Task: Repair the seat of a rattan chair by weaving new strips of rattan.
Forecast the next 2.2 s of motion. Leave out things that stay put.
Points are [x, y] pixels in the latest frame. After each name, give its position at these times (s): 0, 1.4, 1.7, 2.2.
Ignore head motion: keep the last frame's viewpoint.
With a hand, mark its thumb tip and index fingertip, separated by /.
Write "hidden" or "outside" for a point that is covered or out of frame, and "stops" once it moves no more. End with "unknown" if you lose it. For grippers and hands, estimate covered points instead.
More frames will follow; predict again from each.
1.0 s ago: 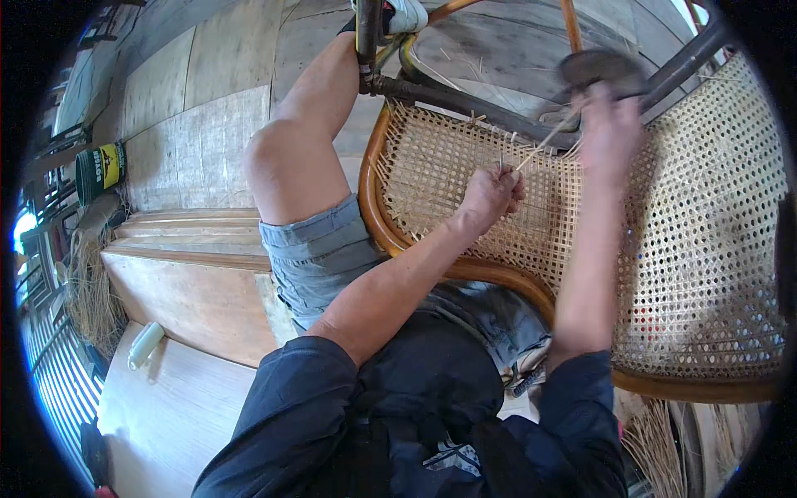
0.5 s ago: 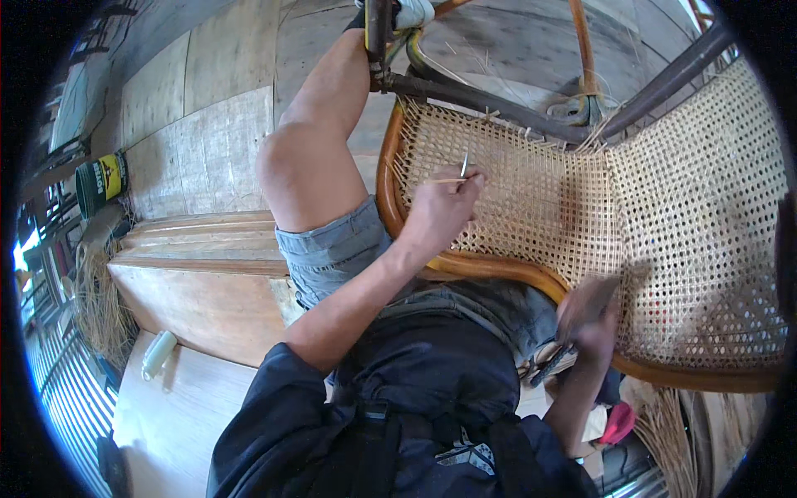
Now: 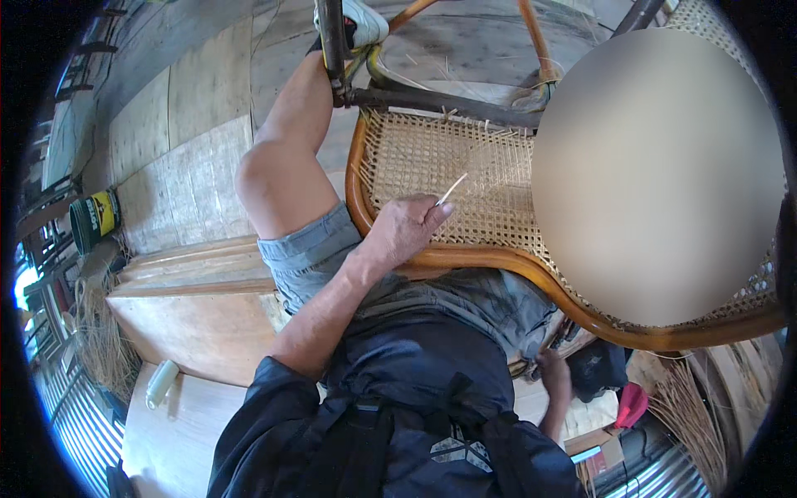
thin rattan strip: [451, 189] [479, 171] [487, 178] [481, 174]
left hand: [451, 207]/[429, 216] [454, 166]/[451, 162] [458, 170]/[455, 172] [462, 173]/[454, 169]
right hand: [537, 355]/[541, 358] [497, 177]/[499, 175] [506, 178]/[507, 180] [503, 175]/[502, 175]

